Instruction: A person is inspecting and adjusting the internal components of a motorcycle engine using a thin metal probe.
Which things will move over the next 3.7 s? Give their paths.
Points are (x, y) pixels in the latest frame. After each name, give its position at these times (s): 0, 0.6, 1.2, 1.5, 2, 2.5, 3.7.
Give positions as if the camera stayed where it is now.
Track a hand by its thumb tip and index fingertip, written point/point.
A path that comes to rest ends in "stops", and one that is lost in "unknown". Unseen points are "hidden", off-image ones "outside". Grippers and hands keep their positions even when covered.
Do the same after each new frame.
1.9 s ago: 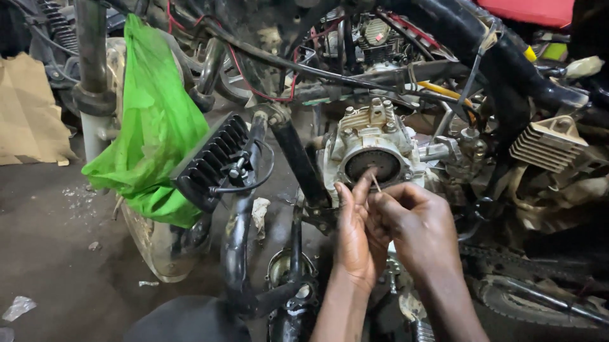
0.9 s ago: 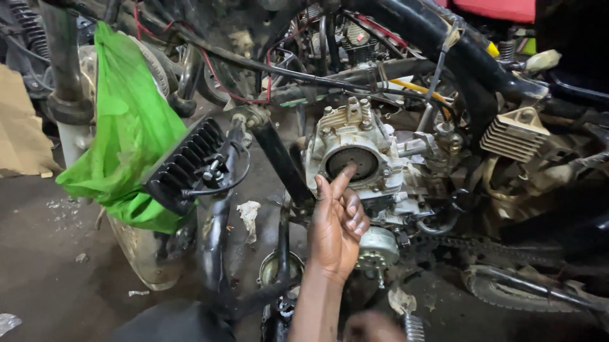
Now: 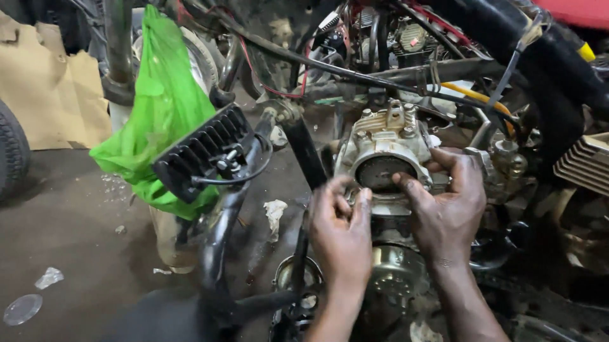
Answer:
left hand: (369, 193)/(356, 179) (375, 174)/(350, 172) (374, 172)/(349, 174) stops

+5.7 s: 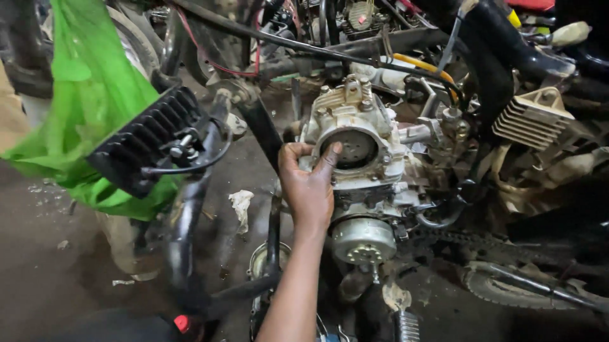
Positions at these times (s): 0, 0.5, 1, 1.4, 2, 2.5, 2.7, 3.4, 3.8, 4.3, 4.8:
thin metal probe with dark handle: hidden hidden (358, 183) (354, 175) (359, 178) (354, 170) (354, 171) (355, 187) (363, 185) (374, 181) (360, 185)

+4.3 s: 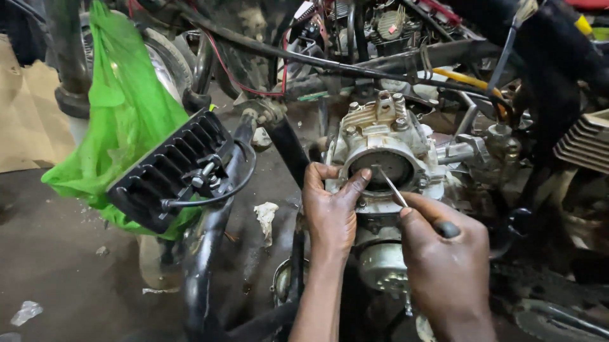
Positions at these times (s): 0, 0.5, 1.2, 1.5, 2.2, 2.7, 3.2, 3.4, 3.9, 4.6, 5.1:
thin metal probe with dark handle: (404, 203) (388, 208) (385, 205) (382, 199) (387, 190) (380, 213) (383, 208) (387, 209) (382, 209) (381, 206) (392, 210)
right hand: (407, 211)/(398, 198) (386, 215)/(374, 197) (384, 221)/(365, 213) (382, 226)/(380, 199) (403, 238)/(395, 188) (372, 225)/(361, 200) (383, 217)/(367, 196) (387, 216)/(371, 196) (384, 218)/(369, 193) (387, 218)/(367, 192) (391, 221)/(376, 201)

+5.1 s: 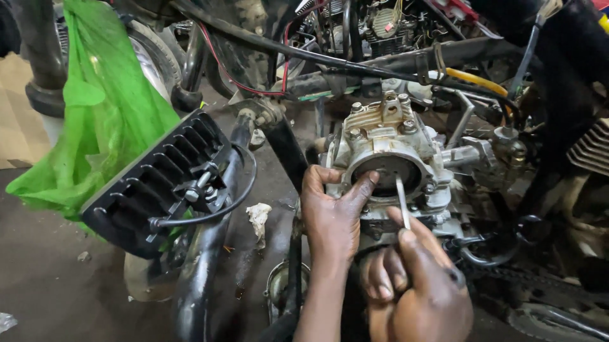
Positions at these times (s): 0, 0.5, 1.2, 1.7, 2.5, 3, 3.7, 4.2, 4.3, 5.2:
thin metal probe with dark handle: (406, 220) (470, 142) (470, 137) (471, 137) (432, 288) hidden hidden hidden hidden hidden
left hand: (371, 174)/(340, 183) (369, 175)/(335, 182) (371, 173)/(340, 185) (363, 174)/(339, 182) (373, 179)/(338, 181) (363, 205)/(340, 185) (370, 183)/(336, 186) stops
right hand: (407, 233)/(389, 210) (408, 172)/(424, 140) (417, 175)/(430, 147) (420, 181)/(430, 163) (381, 297)/(395, 299) outside (414, 279)/(395, 278) (421, 280)/(401, 275) stops

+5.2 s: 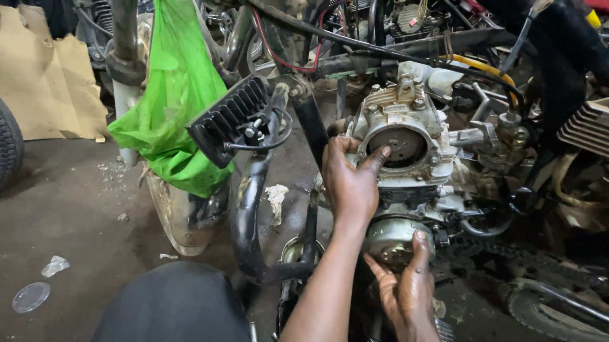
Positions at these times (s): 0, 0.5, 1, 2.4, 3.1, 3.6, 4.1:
left hand: (384, 149)/(357, 148) (372, 168)/(352, 150) (374, 239)/(354, 242) (414, 234)/(367, 241) (412, 229)/(364, 234) (410, 232)/(374, 234) (410, 230)/(371, 235)
right hand: (422, 232)/(407, 232) (424, 230)/(401, 231) (421, 232)/(390, 256) unknown

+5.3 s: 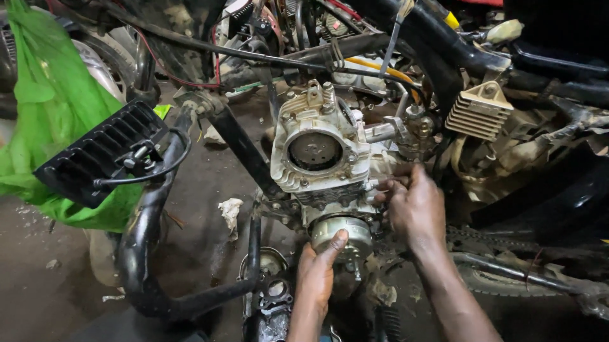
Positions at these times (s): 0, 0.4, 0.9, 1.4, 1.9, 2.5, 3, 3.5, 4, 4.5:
left hand: (343, 231)/(309, 241) (343, 232)/(317, 238) (342, 231)/(304, 243) (341, 229)/(304, 242) (339, 233)/(322, 236) (340, 234)/(304, 244) (341, 236)/(305, 245) (341, 237)/(308, 243) (341, 236)/(321, 239) (342, 235)/(326, 238)
right hand: (404, 195)/(392, 172) (384, 181)/(376, 183) (400, 202)/(377, 181) (396, 196)/(376, 174) (385, 184)/(378, 176) (393, 202)/(375, 179) (382, 180)/(376, 180) (391, 185)/(379, 188) (387, 191)/(387, 190) (381, 180)/(373, 188)

